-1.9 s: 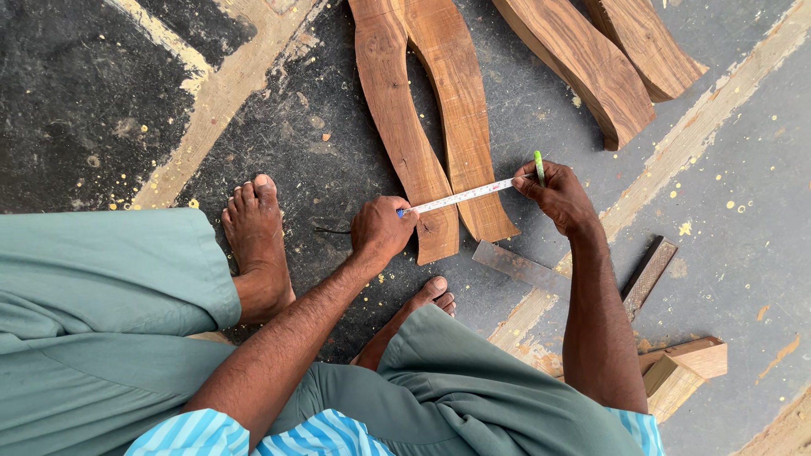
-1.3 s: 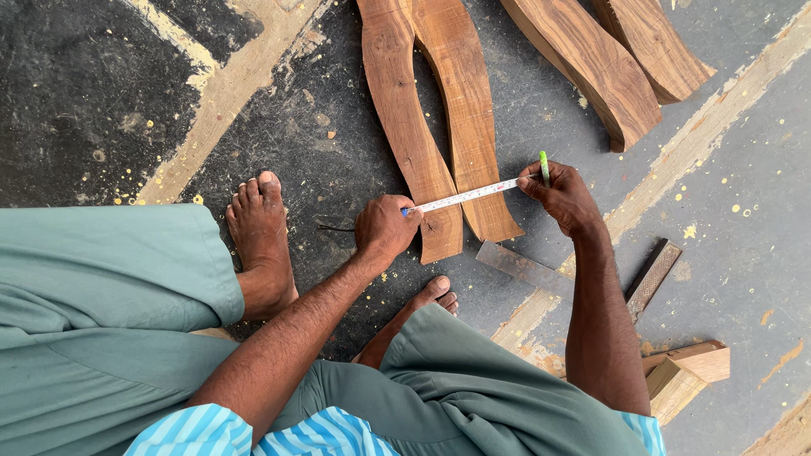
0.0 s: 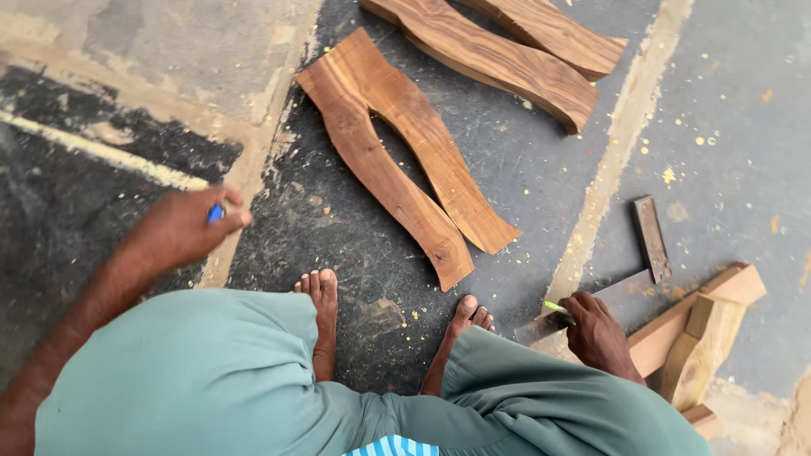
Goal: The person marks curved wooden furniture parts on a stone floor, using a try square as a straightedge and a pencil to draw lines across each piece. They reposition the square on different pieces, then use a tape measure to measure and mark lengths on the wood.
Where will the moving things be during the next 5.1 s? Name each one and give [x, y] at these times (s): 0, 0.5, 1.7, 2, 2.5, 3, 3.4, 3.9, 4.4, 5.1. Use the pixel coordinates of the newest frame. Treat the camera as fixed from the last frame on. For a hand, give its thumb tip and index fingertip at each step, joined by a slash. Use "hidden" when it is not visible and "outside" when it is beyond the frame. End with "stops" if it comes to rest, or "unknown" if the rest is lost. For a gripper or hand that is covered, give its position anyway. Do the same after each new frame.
curved wooden leg with a knot: [383, 180] [383, 180] [381, 188] [410, 213] [401, 214] [396, 250] [396, 249] [401, 236] stops
curved golden-brown wooden leg: [430, 139] [430, 139] [428, 153] [436, 166] [425, 157] [425, 157] [425, 157] [425, 157] [426, 155] [409, 180]
green pencil: [556, 308] [506, 276] [471, 267] [513, 233] [529, 250] [546, 306] [549, 306] [549, 260] [562, 193] [569, 251]
left hand: [248, 218]/[238, 208] [243, 289]/[227, 281] [307, 134]/[391, 91] [305, 201]/[351, 131] [299, 150]/[283, 154] [217, 191]/[237, 221] [230, 181]/[249, 197] [264, 166]/[269, 175] [328, 97]/[310, 106] [195, 80]/[226, 118]
right hand: [574, 324]/[562, 300] [490, 284]/[509, 269] [443, 300]/[487, 253] [497, 276]/[523, 219] [502, 256]/[509, 259] [519, 308]/[524, 301] [522, 302]/[525, 294] [533, 264]/[535, 261] [542, 200]/[540, 202] [548, 239]/[558, 226]

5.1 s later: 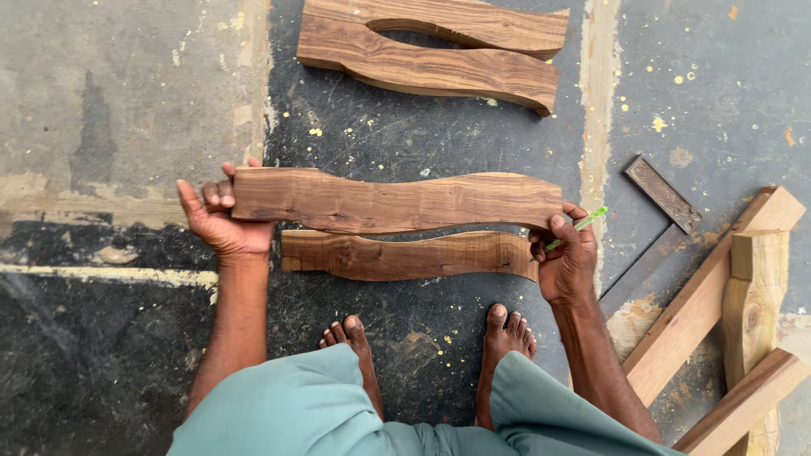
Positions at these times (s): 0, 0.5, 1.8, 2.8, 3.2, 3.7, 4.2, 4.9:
curved wooden leg with a knot: [411, 258] [411, 258] [408, 261] [407, 262] [410, 259] [375, 213] [367, 203] [367, 203]
curved golden-brown wooden leg: [398, 205] [407, 200] [403, 202] [404, 203] [402, 199] [405, 158] stops
green pencil: [580, 224] [554, 198] [538, 247] [534, 298] [533, 188] [487, 261] [537, 248] [517, 251]
left hand: [171, 178]/[209, 204] [262, 172]/[274, 169] [305, 290]/[297, 210] [300, 332]/[253, 318] [324, 277]/[317, 212] [309, 139]/[349, 108] [299, 205]/[293, 186] [320, 301]/[290, 279]
right hand: [554, 219]/[561, 201] [526, 203]/[530, 212] [518, 272]/[540, 232] [519, 299]/[525, 290] [520, 227]/[535, 176] [471, 279]/[491, 241] [525, 251]/[527, 248] [499, 254]/[498, 254]

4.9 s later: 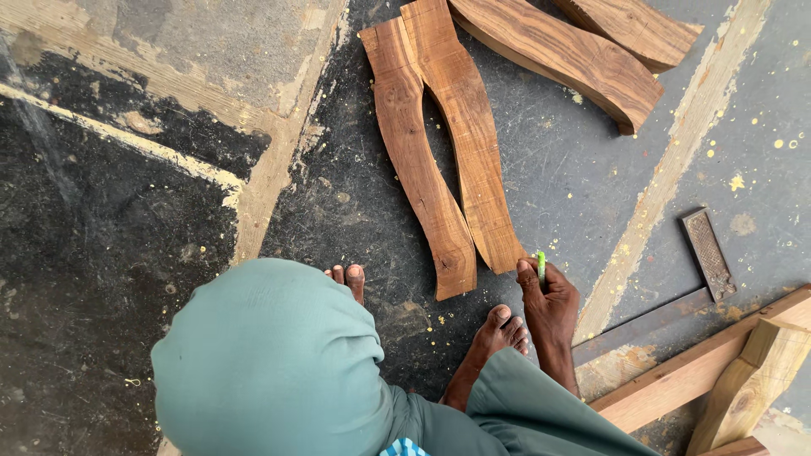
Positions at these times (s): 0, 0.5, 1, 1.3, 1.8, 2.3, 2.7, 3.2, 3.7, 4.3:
small blue tape measure: hidden [402, 274] [348, 225] [404, 255] [289, 100] [293, 77] [296, 74] [334, 167] [365, 257] [365, 254]
green pencil: [541, 267] [451, 258] [535, 210] [432, 242] [462, 222] [468, 212] [469, 207] [554, 221] [516, 213] [515, 205]
left hand: [329, 246]/[306, 214] [407, 284]/[431, 229] [372, 232]/[369, 219] [406, 276]/[428, 198] [304, 100]/[302, 104] [316, 69]/[311, 71] [321, 67]/[313, 64] [353, 164]/[349, 170] [380, 257]/[373, 259] [378, 256]/[372, 257]
right hand: [522, 264]/[519, 263] [427, 285]/[437, 275] [484, 227]/[507, 231] [423, 263]/[428, 251] [452, 238]/[474, 202] [448, 239]/[471, 198] [449, 233]/[473, 193] [530, 221]/[539, 213] [507, 215]/[511, 204] [506, 209]/[511, 210]

